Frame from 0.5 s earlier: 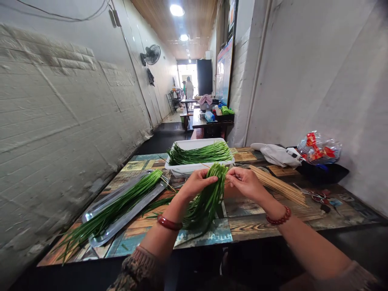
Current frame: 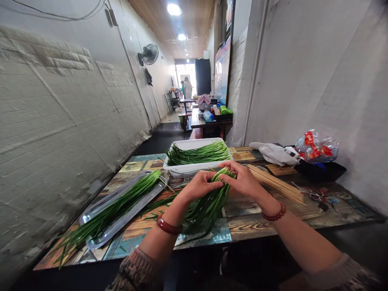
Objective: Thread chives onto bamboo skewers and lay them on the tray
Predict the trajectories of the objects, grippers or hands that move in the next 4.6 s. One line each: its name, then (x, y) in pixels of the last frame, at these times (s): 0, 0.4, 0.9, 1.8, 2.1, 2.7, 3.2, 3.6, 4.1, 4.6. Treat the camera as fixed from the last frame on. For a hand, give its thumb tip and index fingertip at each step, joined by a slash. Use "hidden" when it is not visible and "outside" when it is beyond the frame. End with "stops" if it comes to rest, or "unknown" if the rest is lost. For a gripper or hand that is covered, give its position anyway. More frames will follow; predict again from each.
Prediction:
bunch of green chives on bamboo skewers: (209, 202) (212, 194) (210, 187) (202, 202) (206, 202) (207, 202) (209, 203) (208, 204) (209, 197) (206, 198)
left hand: (225, 185)/(223, 189) (215, 203)/(219, 196) (211, 199)/(216, 190) (221, 197)/(220, 186) (220, 187)/(221, 187) (221, 189)/(218, 188) (221, 188)/(219, 188) (221, 189)/(220, 190) (214, 181)/(215, 181) (210, 174)/(210, 176)
right hand: (220, 176)/(220, 170) (228, 165)/(228, 170) (232, 157)/(229, 162) (231, 183)/(226, 187) (228, 182)/(226, 186) (226, 191)/(225, 190) (225, 184)/(224, 188) (226, 183)/(225, 189) (228, 179)/(224, 184) (226, 180)/(223, 185)

